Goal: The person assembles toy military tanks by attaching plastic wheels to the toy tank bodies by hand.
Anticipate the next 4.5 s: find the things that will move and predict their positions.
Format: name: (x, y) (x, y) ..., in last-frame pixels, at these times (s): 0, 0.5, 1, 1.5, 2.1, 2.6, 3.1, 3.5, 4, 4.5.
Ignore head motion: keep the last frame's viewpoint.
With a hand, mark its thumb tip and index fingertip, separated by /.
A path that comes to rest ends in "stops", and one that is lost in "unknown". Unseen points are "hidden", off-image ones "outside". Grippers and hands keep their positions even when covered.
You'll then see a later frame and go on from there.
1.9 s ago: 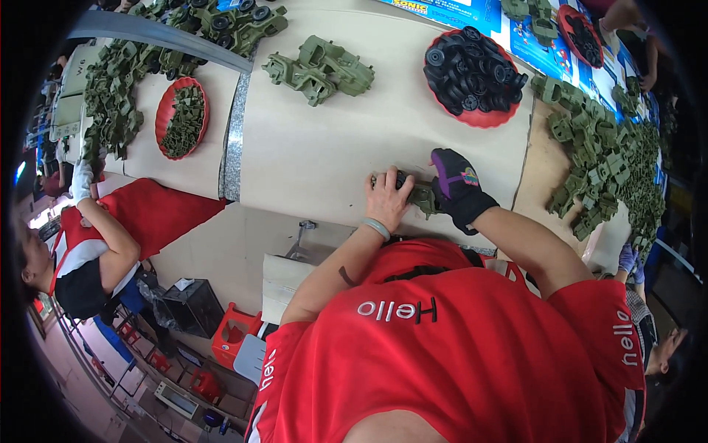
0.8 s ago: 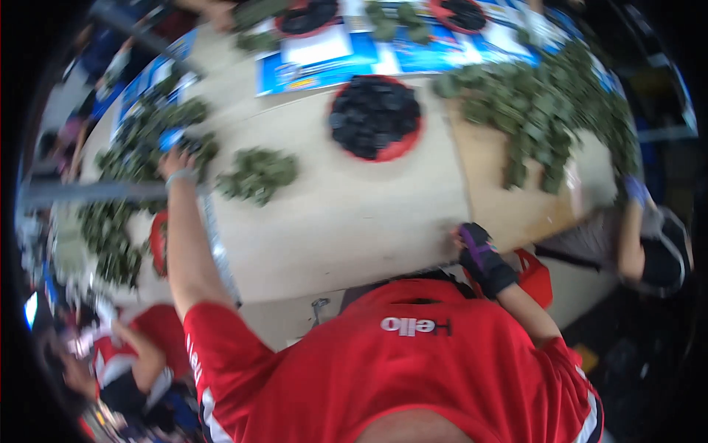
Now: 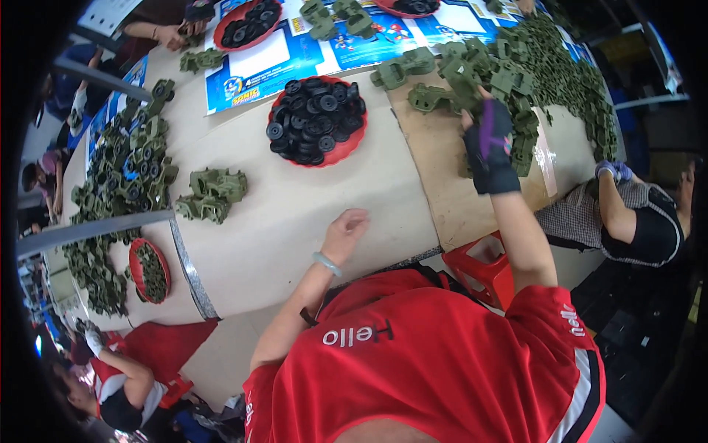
green toy military vehicle body: (467, 95) (337, 207) (343, 218) (338, 212) (351, 233) (349, 233) (350, 233) (349, 236) stops
black plastic wheel: hidden hidden (365, 111) (369, 199) (369, 226) (361, 225) (368, 218) hidden hidden hidden
left hand: (365, 222)/(365, 213) (344, 232)/(321, 201) (345, 245)/(326, 209) (334, 234)/(324, 209) (339, 245)/(330, 223) (338, 244)/(331, 227) (339, 243)/(331, 228) (344, 245)/(335, 227) (341, 244)/(333, 227) (338, 249)/(332, 225)
right hand: (467, 109)/(479, 85) (376, 120)/(381, 97) (368, 119)/(363, 100) (374, 210)/(362, 190) (376, 233)/(366, 213) (375, 229)/(353, 220) (351, 208)/(341, 195) (347, 229)/(341, 219) (350, 225)/(342, 211) (342, 231)/(336, 219)

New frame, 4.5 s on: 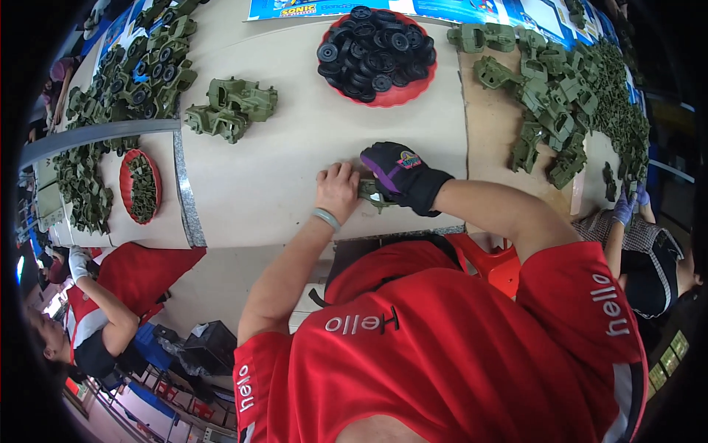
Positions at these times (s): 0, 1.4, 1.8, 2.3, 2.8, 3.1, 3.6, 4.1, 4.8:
green toy military vehicle body: (370, 189) (371, 181) (373, 180) (369, 189) (369, 184) (366, 185) (381, 161) (387, 151) (381, 180)
black plastic wheel: hidden (386, 217) (388, 217) (388, 220) (385, 219) (385, 220) (415, 172) hidden hidden
black plastic wheel: hidden (376, 162) (379, 162) hidden hidden hidden (378, 133) hidden hidden
black plastic wheel: hidden hidden hidden hidden hidden hidden hidden (413, 145) (410, 168)
left hand: (357, 199)/(357, 173) (386, 196)/(348, 159) (388, 196)/(350, 159) (390, 199)/(366, 184) (389, 204)/(358, 172) (387, 199)/(350, 168) (385, 177)/(367, 178) (396, 158)/(375, 160) (378, 201)/(369, 163)
right hand: (371, 182)/(366, 168) (376, 161)/(374, 153) (384, 151)/(385, 139) (345, 170)/(334, 159) (345, 151)/(344, 138) (338, 153)/(337, 140) (395, 48)/(404, 30) (405, 149)/(410, 140) (415, 181)/(406, 159)

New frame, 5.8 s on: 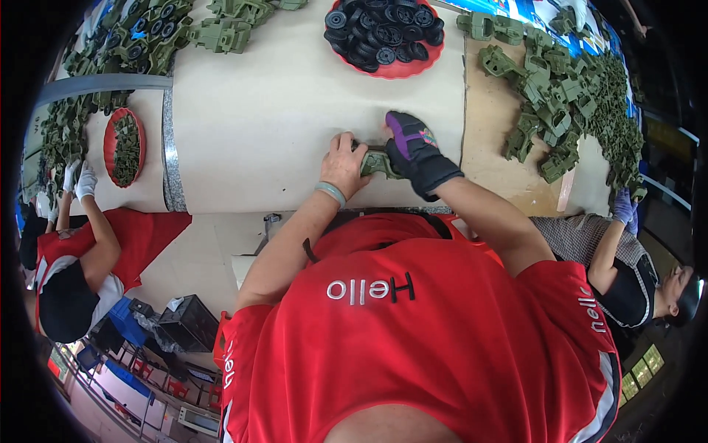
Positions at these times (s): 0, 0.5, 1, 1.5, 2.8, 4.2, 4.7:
green toy military vehicle body: (375, 161) (373, 163) (369, 152) (368, 147) (368, 150) hidden hidden
black plastic wheel: (389, 158) (380, 170) (372, 182) (370, 185) (373, 184) hidden hidden
left hand: (366, 178)/(364, 148) (366, 178)/(365, 149) (342, 145)/(345, 101) (376, 167)/(348, 125) (379, 167)/(352, 125) (201, 72)/(197, 58) (316, 162)/(316, 150)
right hand: (395, 129)/(392, 120) (382, 145)/(378, 135) (401, 118)/(405, 108) (426, 55)/(427, 43) (367, 106)/(365, 93) (449, 177)/(449, 169) (551, 121)/(559, 113)

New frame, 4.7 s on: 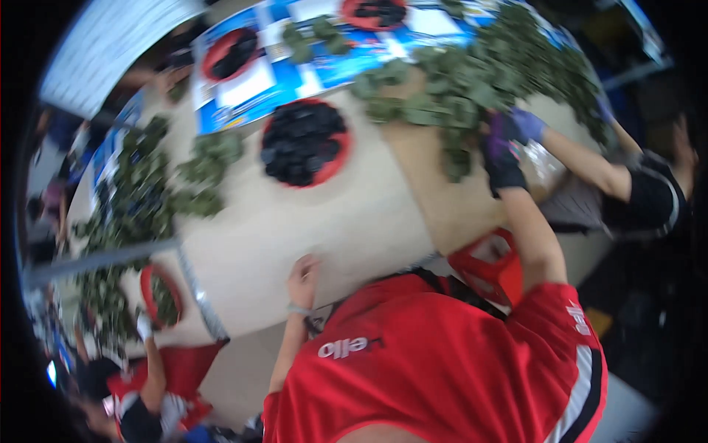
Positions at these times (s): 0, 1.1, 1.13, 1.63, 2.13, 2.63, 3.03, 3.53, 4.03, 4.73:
green toy military vehicle body: (487, 120) (334, 237) (332, 240) (338, 246) (344, 242) (353, 243) (356, 249) stops
black plastic wheel: hidden hidden hidden hidden (382, 207) (384, 213) (369, 229) (367, 235) (372, 243) hidden
left hand: (314, 266)/(311, 256) (345, 236)/(324, 225) (341, 240)/(320, 230) (345, 263)/(322, 242) (344, 263)/(327, 235) (352, 263)/(337, 235) (354, 263)/(349, 239) (350, 261)/(350, 238) (344, 255)/(346, 232) (343, 254)/(346, 240)
right hand: (483, 125)/(486, 112) (361, 223)/(353, 204) (360, 214)/(348, 194) (323, 129)/(316, 118) (384, 203)/(377, 195) (389, 225)/(381, 205) (381, 233)/(361, 222) (377, 233)/(361, 228) (378, 252)/(372, 239) (357, 238)/(350, 229)

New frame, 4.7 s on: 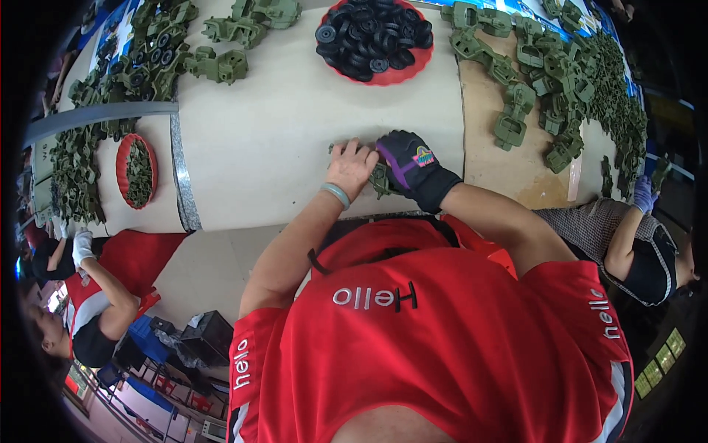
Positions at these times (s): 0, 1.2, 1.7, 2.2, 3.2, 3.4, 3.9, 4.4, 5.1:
green toy military vehicle body: (375, 172) (359, 165) (362, 163) (364, 160) (365, 167) (367, 166) (363, 166) (366, 159) (374, 169)
black plastic wheel: hidden (393, 183) (379, 198) (378, 198) (381, 197) (382, 199) (380, 198) (369, 200) hidden
black plastic wheel: hidden hidden (416, 133) (382, 138) hidden hidden hidden (386, 150) hidden
left hand: (360, 169)/(370, 155) (365, 160)/(326, 158) (376, 171)/(338, 142) (379, 171)/(340, 137) (383, 177)/(361, 153) (385, 176)/(350, 147) (377, 170)/(347, 147) (365, 175)/(351, 166) (367, 199)/(365, 167)
right hand: (387, 158)/(383, 146) (380, 46)/(392, 31) (425, 129)/(416, 119) (391, 151)/(378, 125) (346, 148)/(336, 136) (344, 130)/(343, 119) (346, 130)/(344, 118) (395, 46)/(389, 33) (425, 139)/(419, 121)

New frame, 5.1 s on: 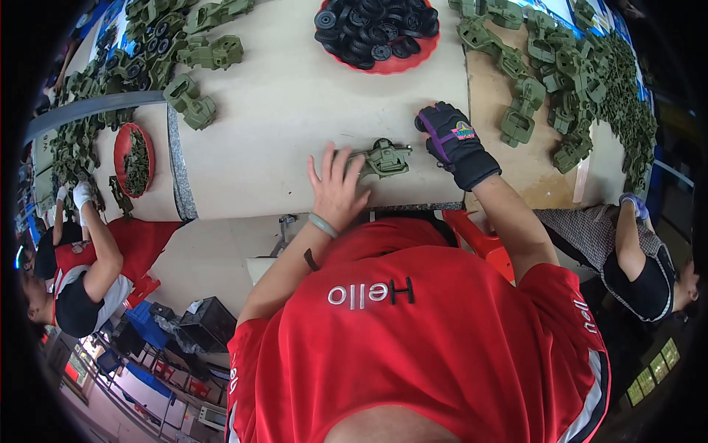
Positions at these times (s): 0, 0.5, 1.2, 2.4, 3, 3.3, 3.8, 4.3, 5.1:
green toy military vehicle body: (373, 162) (369, 163) (368, 165) (355, 142) (365, 154) (367, 154) (365, 153) (365, 160) (263, 88)
black plastic wheel: (421, 123) (386, 154) hidden (380, 157) (381, 182) (383, 181) (383, 181) (384, 185) (292, 93)
black plastic wheel: hidden hidden hidden hidden (379, 115) (370, 124) (369, 125) (323, 98) (243, 62)
left hand: (364, 192)/(363, 159) (363, 180)/(355, 154) (370, 180)/(358, 155) (353, 153)/(311, 139) (386, 177)/(337, 132) (386, 176)/(338, 130) (386, 174)/(328, 137) (394, 180)/(344, 137) (272, 83)/(230, 87)
right hand: (427, 132)/(421, 113) (401, 164)/(381, 144) (368, 146)/(363, 129) (385, 39)/(385, 27) (381, 110)/(378, 103) (370, 119)/(369, 113) (353, 100)/(344, 89) (339, 125)/(339, 114) (419, 126)/(415, 112)

